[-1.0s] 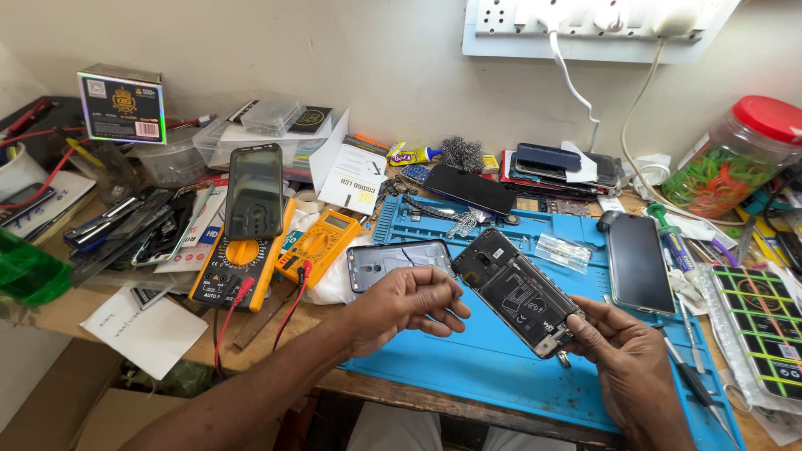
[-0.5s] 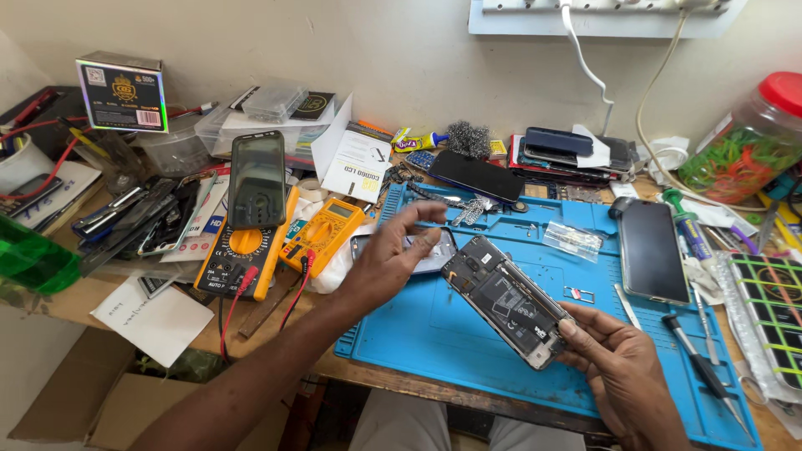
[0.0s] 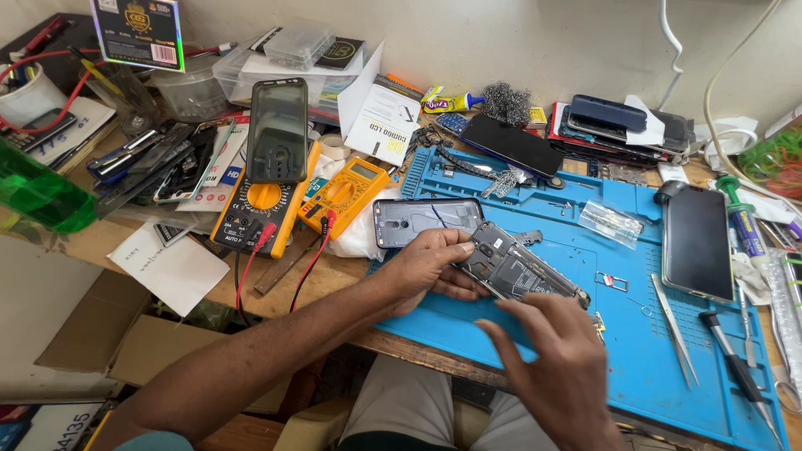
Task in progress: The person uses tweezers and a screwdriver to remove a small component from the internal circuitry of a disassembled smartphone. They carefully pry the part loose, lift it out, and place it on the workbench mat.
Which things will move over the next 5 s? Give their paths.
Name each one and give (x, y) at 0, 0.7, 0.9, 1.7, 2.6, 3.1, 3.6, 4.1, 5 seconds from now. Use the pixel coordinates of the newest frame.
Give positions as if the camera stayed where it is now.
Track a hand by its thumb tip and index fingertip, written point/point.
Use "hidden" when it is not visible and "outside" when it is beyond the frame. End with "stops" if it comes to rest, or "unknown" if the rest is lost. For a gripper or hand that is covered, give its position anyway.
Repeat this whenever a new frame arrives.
disassembled smartphone: (520, 272) (505, 268) (508, 287) (508, 286) (500, 281) (500, 282) (505, 314) stops
left hand: (469, 245)/(486, 250) (466, 253)/(481, 258) (466, 255)/(482, 259) (471, 265)/(483, 256) (471, 260)/(476, 260) (470, 260)/(478, 258) (474, 268)/(486, 263) (459, 291)/(478, 265) (463, 313)/(486, 273)
right hand: (487, 326)/(504, 301) (492, 297)/(495, 285) (507, 281)/(502, 267) (501, 262)/(497, 248) (507, 293)/(499, 258) (511, 286)/(498, 260) (514, 287)/(503, 266) (521, 300)/(528, 280) (529, 315)/(508, 282)

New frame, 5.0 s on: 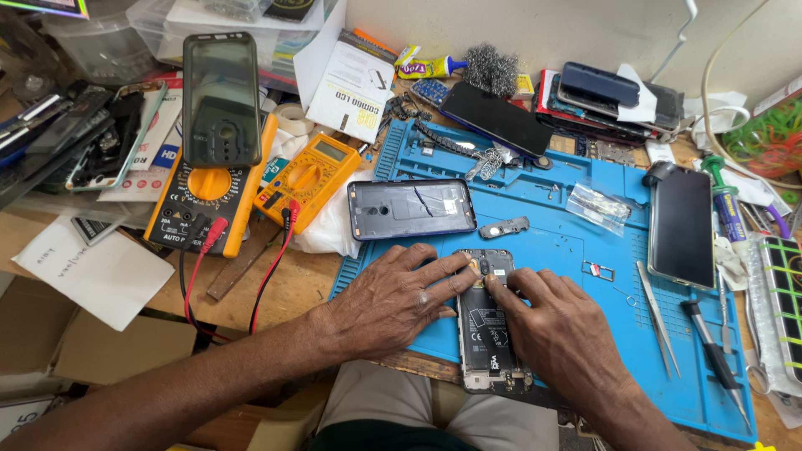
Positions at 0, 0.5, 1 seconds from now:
left hand: (449, 318)/(474, 273) (450, 318)/(473, 268) (451, 341)/(494, 279)
right hand: (517, 313)/(495, 278) (516, 316)/(489, 278) (589, 423)/(595, 390)

